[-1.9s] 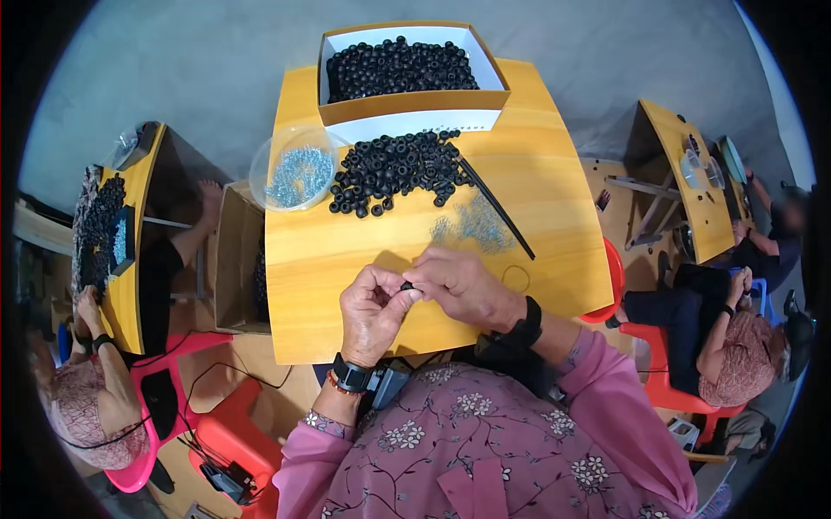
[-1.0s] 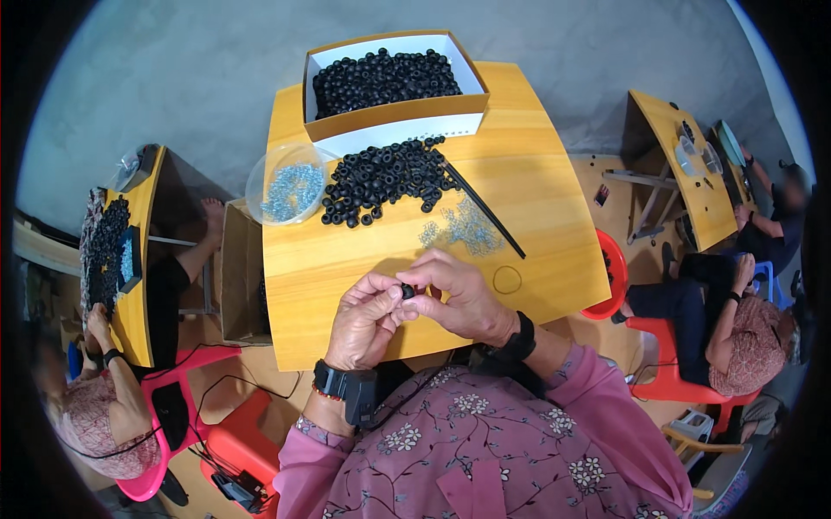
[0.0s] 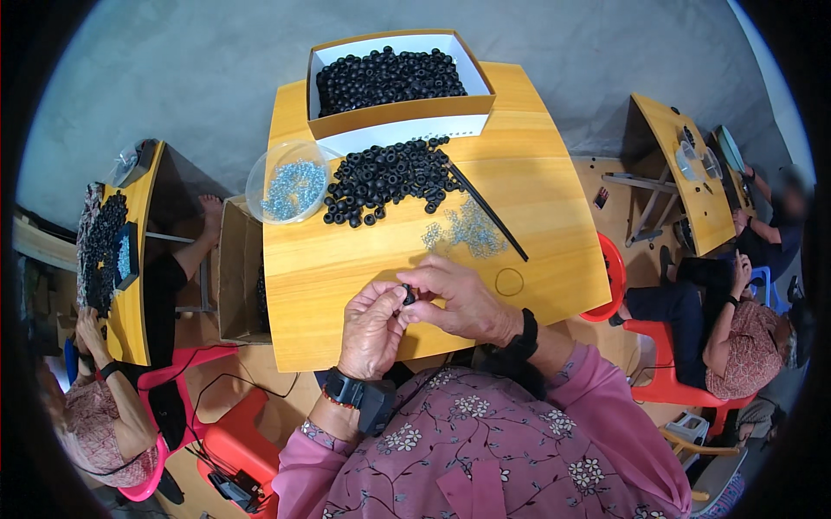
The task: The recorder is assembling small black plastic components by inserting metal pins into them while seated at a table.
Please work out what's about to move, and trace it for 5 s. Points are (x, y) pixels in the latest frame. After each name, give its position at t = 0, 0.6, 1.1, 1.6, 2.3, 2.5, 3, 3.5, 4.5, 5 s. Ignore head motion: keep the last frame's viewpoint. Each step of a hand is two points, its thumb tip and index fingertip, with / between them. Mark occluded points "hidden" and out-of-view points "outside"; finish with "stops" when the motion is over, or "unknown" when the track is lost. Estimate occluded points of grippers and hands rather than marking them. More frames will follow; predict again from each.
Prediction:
black plastic wheel: (409, 296) (405, 295) (408, 294) (408, 290) (408, 301) (405, 302) (385, 292) hidden hidden hidden
black plastic wheel: (430, 209) (430, 209) (430, 209) (430, 209) (430, 209) (430, 209) (430, 209) (430, 209) (435, 204) (420, 299)
left hand: (396, 290)/(402, 288) (388, 290)/(395, 293) (398, 288)/(399, 291) (393, 290)/(399, 294) (393, 296)/(401, 302) (392, 296)/(401, 300) (381, 297)/(387, 292) (255, 276)/(235, 266) (365, 284)/(359, 269) (417, 301)/(415, 291)
right hand: (411, 310)/(399, 273) (408, 310)/(400, 281) (411, 310)/(407, 287) (409, 308)/(403, 278) (404, 314)/(411, 298) (405, 315)/(411, 299) (428, 319)/(423, 299) (481, 206)/(479, 200) (442, 210)/(443, 202) (421, 309)/(427, 290)

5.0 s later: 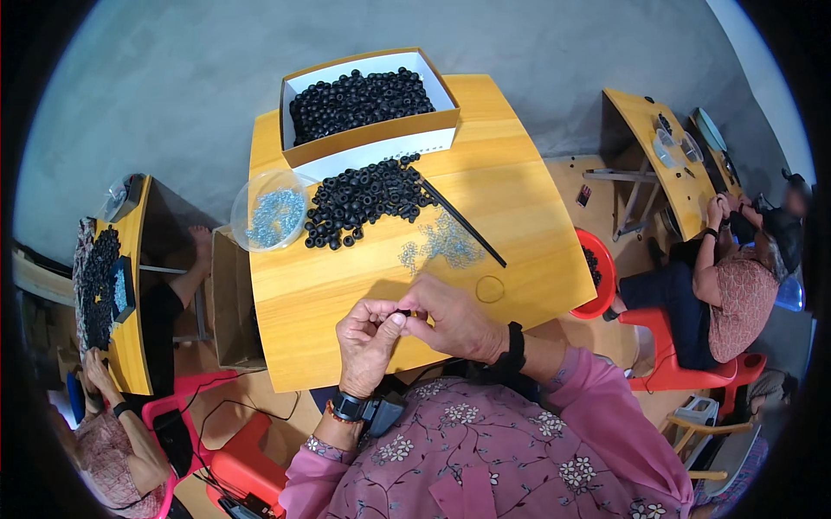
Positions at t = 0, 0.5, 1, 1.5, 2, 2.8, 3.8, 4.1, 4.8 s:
black plastic wheel: (404, 313) (387, 308) (387, 310) (381, 309) (382, 309) (389, 310) stops
left hand: (400, 315)/(399, 306) (385, 308)/(383, 300) (384, 312)/(385, 302) (378, 312)/(383, 305) (377, 310)/(381, 303) (385, 312)/(384, 305) stops
right hand: (405, 322)/(409, 304) (428, 226)/(430, 226) (406, 253)/(413, 257) (392, 300)/(395, 299) (396, 314)/(384, 302) (453, 203)/(451, 198) (410, 312)/(408, 310) (400, 298)/(389, 293) (400, 297)/(394, 294)

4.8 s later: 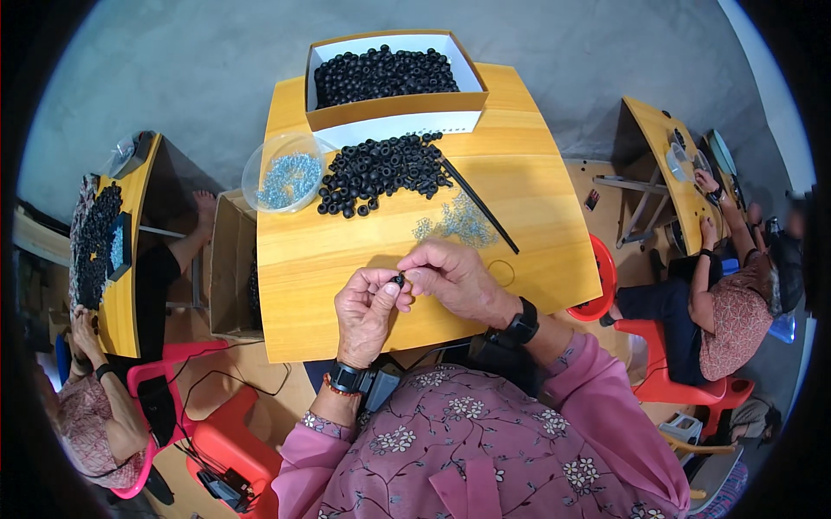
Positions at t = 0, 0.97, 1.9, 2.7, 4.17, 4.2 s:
right hand: (411, 272)/(405, 269) (408, 281)/(397, 278) (395, 295)/(379, 264) (397, 289)/(396, 266) (404, 294)/(419, 280) (404, 294)/(419, 280)

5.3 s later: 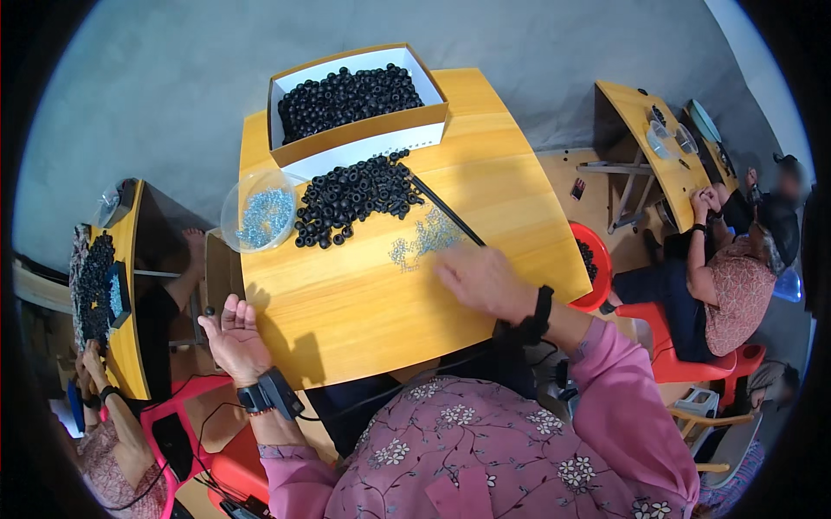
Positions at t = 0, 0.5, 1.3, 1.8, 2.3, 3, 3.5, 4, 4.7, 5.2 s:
black plastic wheel: hidden (415, 198) (399, 265) (380, 308) (377, 309) (381, 308) stops
small metal pin: hidden hidden hidden hidden hidden (415, 266) (383, 304) (383, 306) (384, 307) hidden
left hand: (199, 316)/(217, 305) (308, 303)/(288, 284) (354, 305)/(351, 297) (378, 308)/(376, 302) (374, 310)/(373, 301) (379, 312)/(376, 302) (384, 312)/(381, 302) stops
right hand: (440, 274)/(441, 265) (424, 202)/(429, 200) (407, 275)/(412, 263) (418, 315)/(412, 306) (425, 268)/(424, 264) (428, 266)/(429, 261) (396, 307)/(400, 304) (396, 312)/(383, 301) (435, 197)/(434, 193) (427, 198)/(437, 200)

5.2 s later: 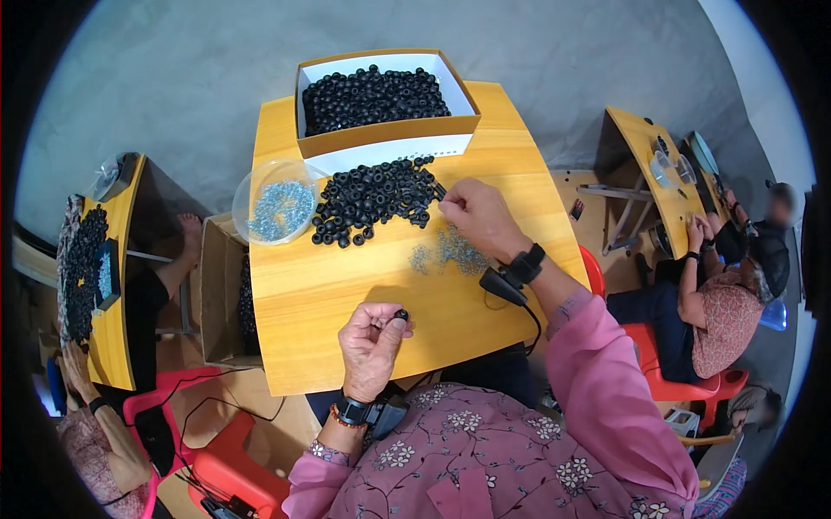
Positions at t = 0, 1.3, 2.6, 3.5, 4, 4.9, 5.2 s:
black plastic wheel: (401, 315) (397, 312) (400, 317) (423, 325) (430, 330) (419, 323) (425, 322)
left hand: (401, 317)/(397, 311) (392, 316)/(394, 307) (397, 316)/(398, 311) (420, 322)/(419, 317) (419, 326)/(421, 317) (405, 318)/(407, 317) (411, 318)/(417, 318)
right hand: (447, 206)/(455, 209) (415, 308)/(401, 301) (412, 315)/(407, 312) (435, 320)/(437, 317) (439, 327)/(429, 318) (419, 339)/(424, 319) (423, 345)/(435, 323)

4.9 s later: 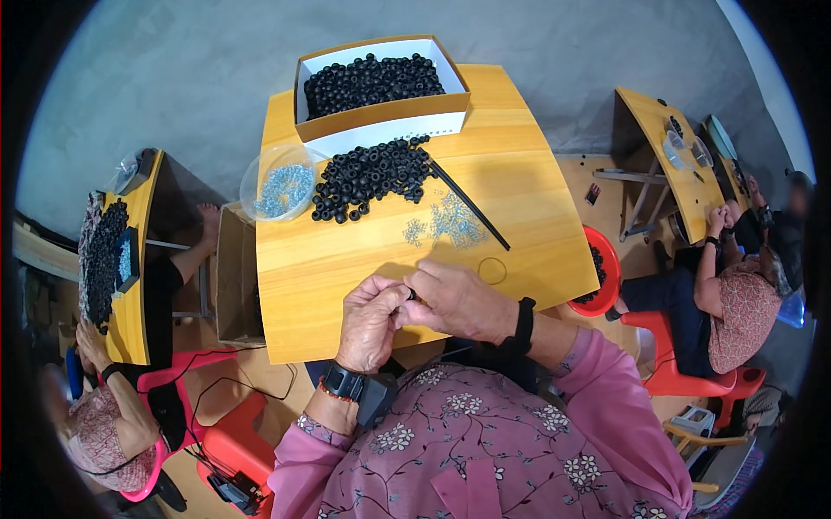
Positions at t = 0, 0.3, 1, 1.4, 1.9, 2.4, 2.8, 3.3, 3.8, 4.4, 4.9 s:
black plastic wheel: (410, 295) (417, 294) (419, 294) (422, 296) (422, 291) (416, 290) (308, 273) hidden hidden hidden hidden
black plastic wheel: hidden hidden hidden hidden hidden hidden hidden hidden (407, 207) (400, 202) (403, 282)
left hand: (397, 290)/(400, 289) (404, 290)/(410, 290) (406, 291)/(412, 297) (414, 289)/(416, 297) (408, 288)/(420, 297) (404, 287)/(413, 292) (292, 273)/(314, 276) (294, 274)/(278, 260) (308, 274)/(295, 259) (311, 272)/(299, 257) (383, 295)/(381, 279)
right hand: (410, 311)/(415, 290) (412, 316)/(425, 295) (419, 309)/(428, 292) (422, 313)/(432, 297) (425, 307)/(440, 293) (413, 312)/(421, 290) (442, 281)/(440, 265) (423, 193)/(431, 192) (418, 207)/(425, 206) (408, 209)/(407, 199) (405, 296)/(413, 283)

